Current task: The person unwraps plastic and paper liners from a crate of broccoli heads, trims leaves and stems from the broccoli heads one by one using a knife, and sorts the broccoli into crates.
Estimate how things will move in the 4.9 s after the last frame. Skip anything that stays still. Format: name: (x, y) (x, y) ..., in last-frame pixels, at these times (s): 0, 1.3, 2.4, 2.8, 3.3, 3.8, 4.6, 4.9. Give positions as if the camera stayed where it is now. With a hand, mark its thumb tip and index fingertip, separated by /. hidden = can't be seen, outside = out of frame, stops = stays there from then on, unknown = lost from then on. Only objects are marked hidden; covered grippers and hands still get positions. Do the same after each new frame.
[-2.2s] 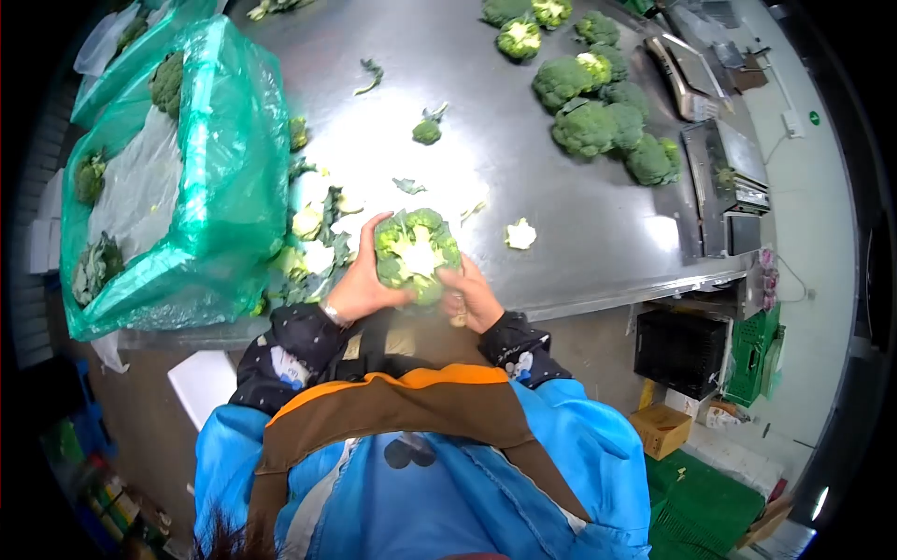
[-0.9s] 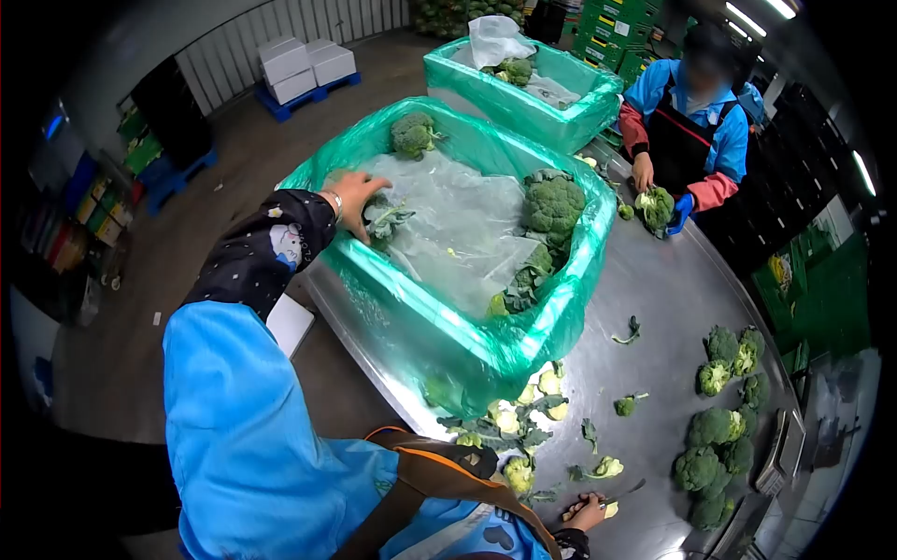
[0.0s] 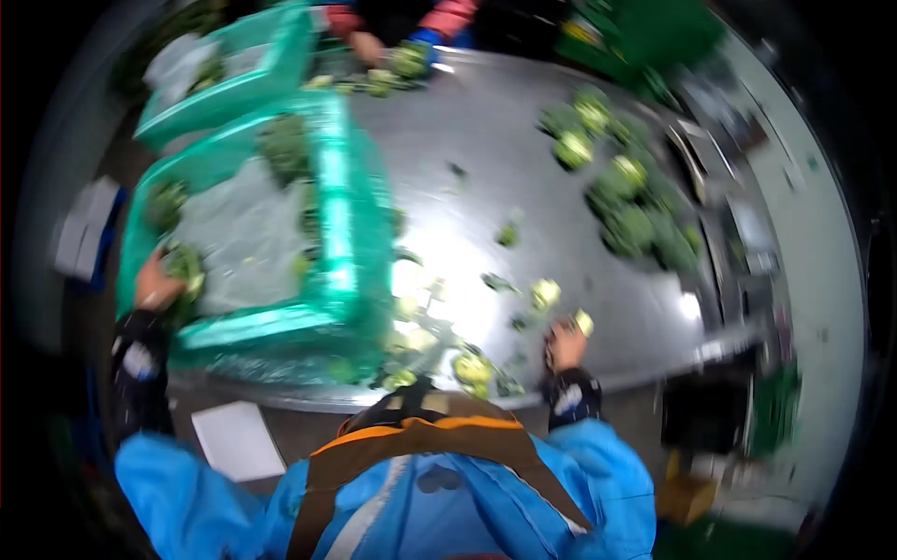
knife: hidden (538, 338) (487, 321) (577, 291) (617, 281) (651, 272) (575, 303) (576, 304)
broccoli head: (179, 273) (507, 317) (503, 317) (494, 321) (512, 329) (659, 227) (652, 197) (652, 197)
left hand: (179, 283)/(162, 248) (521, 326)/(491, 308) (506, 342)/(497, 297) (493, 340)/(483, 305) (514, 353)/(504, 307) (501, 347)/(500, 331) (185, 248)/(162, 232) (177, 212)/(147, 188)
right hand: (560, 323)/(562, 322) (544, 357)/(547, 347) (511, 340)/(513, 323) (552, 317)/(548, 319) (548, 337)/(534, 327) (676, 252)/(665, 248) (551, 318)/(550, 316) (550, 318)/(550, 320)

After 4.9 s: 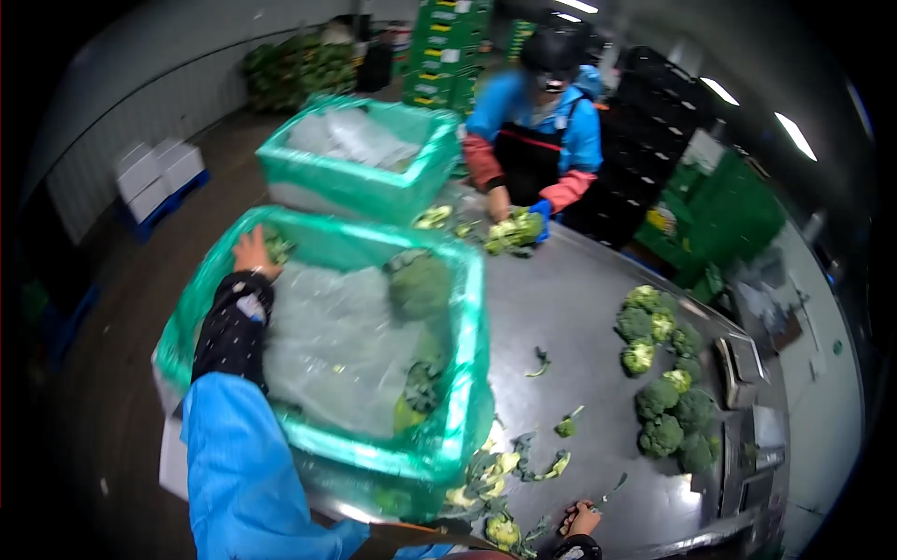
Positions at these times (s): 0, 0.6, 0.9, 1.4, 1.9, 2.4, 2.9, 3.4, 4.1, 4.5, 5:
knife: (607, 496) (590, 488) (574, 493) (511, 544) (578, 503) (561, 543) (575, 518) (618, 506) (659, 491) (600, 470) (602, 468)
broccoli head: (273, 248) (285, 278) (476, 481) (487, 538) (499, 520) (477, 506) (473, 505) (476, 493) (674, 465) stops
left hand: (277, 270)/(258, 225) (269, 279)/(267, 259) (463, 492)/(465, 453) (504, 552)/(488, 522) (519, 547)/(513, 510) (516, 537)/(509, 511) (516, 537)/(504, 504) (535, 521)/(520, 491) (515, 533)/(514, 520) (503, 521)/(514, 492) (252, 322)/(246, 298)
right hand: (580, 503)/(580, 505) (568, 502)/(572, 503) (566, 497)/(566, 492) (547, 545)/(543, 541) (560, 529)/(558, 512) (558, 544)/(556, 535) (556, 539)/(559, 523) (557, 536)/(570, 511) (646, 485)/(645, 482) (579, 485)/(581, 484) (582, 485)/(583, 485)

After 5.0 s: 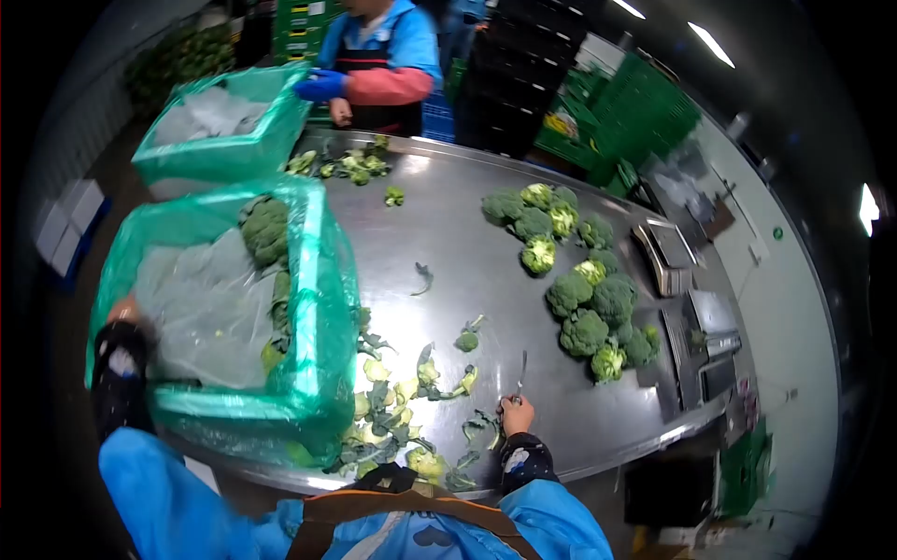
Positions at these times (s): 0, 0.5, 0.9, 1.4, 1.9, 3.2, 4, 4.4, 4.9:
knife: (521, 378) (521, 378) (520, 377) (520, 377) hidden (505, 431) (513, 409) (513, 424) (515, 460)
broccoli head: (128, 344) (131, 339) (135, 337) (134, 327) (323, 396) (485, 420) (480, 416) (463, 439) (458, 427)
left hand: (145, 317)/(136, 297) (141, 362)/(113, 326) (137, 356)/(116, 312) (128, 337)/(109, 309) (280, 416)/(290, 368) (502, 437)/(483, 389) (497, 433)/(478, 381) (489, 423)/(460, 409) (479, 437)/(455, 412)
right hand: (505, 400)/(505, 400) (506, 399)/(505, 398) (506, 399)/(506, 399) (507, 399)/(506, 398) (395, 422)/(396, 411) (525, 451)/(526, 443) (526, 425)/(527, 419) (506, 449)/(507, 441) (517, 464)/(516, 460)

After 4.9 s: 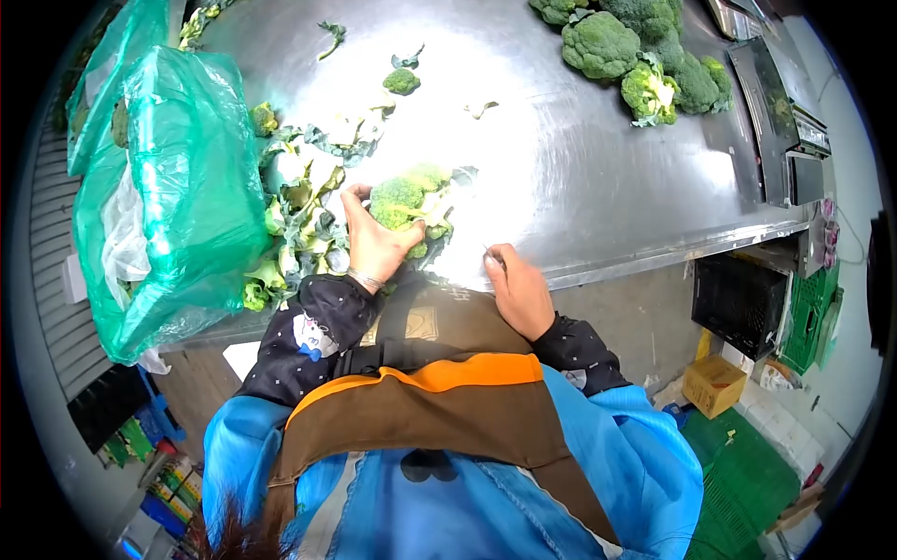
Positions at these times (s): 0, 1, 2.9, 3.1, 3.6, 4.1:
knife: (489, 253) (484, 265) hidden hidden (531, 218) (520, 232)
broccoli head: (411, 207) (410, 211) (694, 76) stops
broccoli head: (129, 128) (129, 128) (129, 128) (129, 128) (118, 131) (97, 182)
left hand: (418, 222)/(369, 191) (417, 238)/(367, 204) (235, 308)/(224, 258) (122, 289)/(112, 264) (144, 130)/(117, 105) (69, 206)/(84, 186)
right hand: (489, 261)/(493, 252) (481, 272)/(492, 271) (674, 164)/(679, 161) (585, 210)/(587, 209) (494, 241)/(502, 245) (499, 241)/(505, 234)

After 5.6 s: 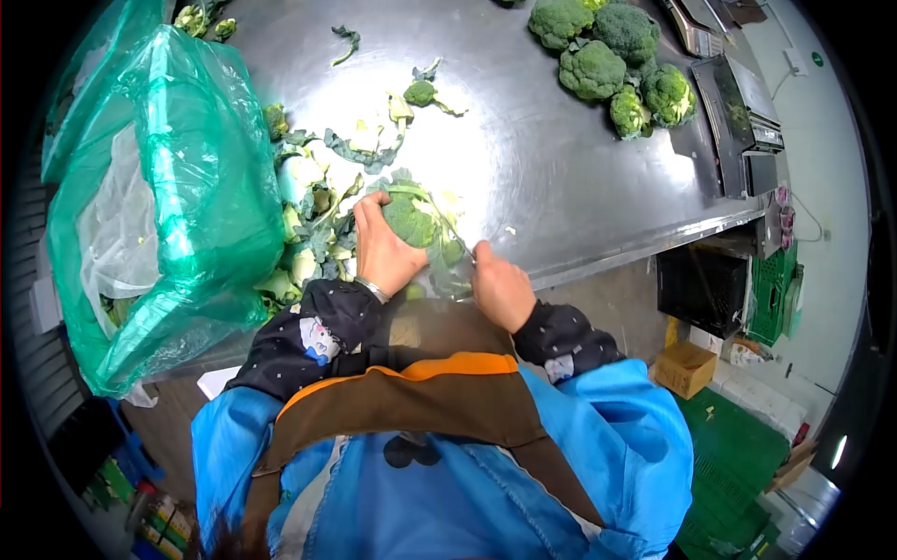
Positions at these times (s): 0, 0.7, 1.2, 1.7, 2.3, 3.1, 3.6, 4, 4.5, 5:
knife: (454, 234) (462, 239) (462, 219) (482, 222) (448, 237) (398, 260) (395, 224) (409, 200) (447, 271) (466, 231)
broccoli head: (418, 224) (415, 239) (411, 260) (379, 228) (381, 245) (342, 247) (353, 254) (364, 264) (395, 279) (403, 282)
left hand: (423, 238)/(384, 197) (421, 252)/(384, 199) (382, 259)/(367, 224) (387, 259)/(350, 216) (390, 273)/(352, 242) (342, 266)/(306, 237) (367, 279)/(316, 247) (382, 288)/(334, 239) (406, 303)/(368, 248) (400, 295)/(374, 243)
right hand: (478, 268)/(480, 253) (506, 253)/(501, 245) (449, 267)/(452, 255) (475, 248)/(474, 232) (469, 290)/(468, 284) (407, 302)/(424, 247) (387, 293)/(404, 276) (403, 254)/(410, 244) (425, 266)/(442, 262) (440, 273)/(445, 255)

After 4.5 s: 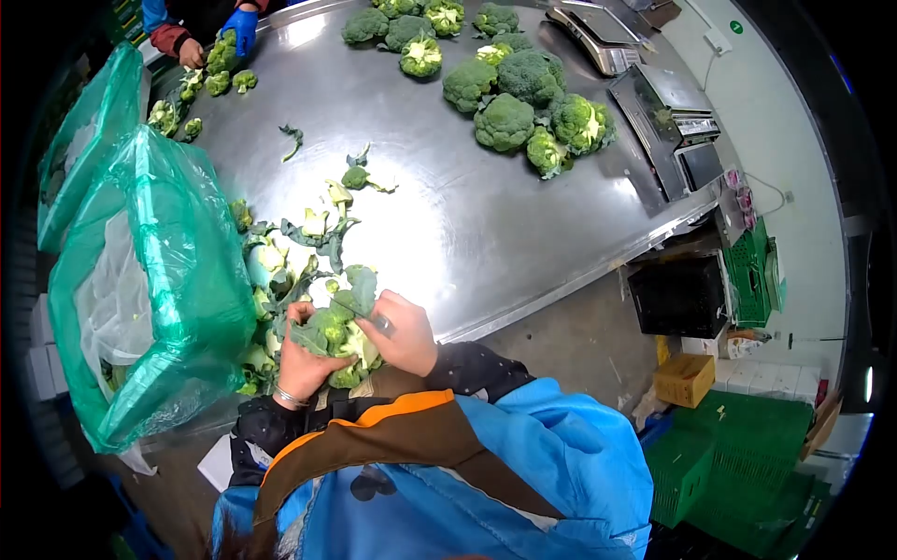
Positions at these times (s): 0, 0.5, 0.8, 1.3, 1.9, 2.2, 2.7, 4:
knife: (378, 322) (399, 290) (410, 333) (446, 243) hidden hidden hidden (436, 231)
broccoli head: (341, 336) (352, 340) (360, 342) (392, 289) (547, 203) (519, 194) stops
white translucent liner sheet: (114, 297) (114, 297) (114, 297) (114, 297) (114, 297) (114, 297) (112, 273) (149, 243)
left hand: (354, 356)/(316, 312) (350, 351)/(325, 310) (357, 355)/(334, 309) (383, 319)/(358, 270) (328, 361)/(331, 310) (123, 376)/(104, 345) (114, 301)/(109, 278) (101, 356)/(87, 341)
right hand: (359, 320)/(374, 315) (382, 329)/(385, 313) (395, 340)/(400, 331) (440, 283)/(425, 273) (565, 213)/(559, 216) (469, 240)/(468, 240) (411, 249)/(407, 252) (421, 242)/(421, 249)

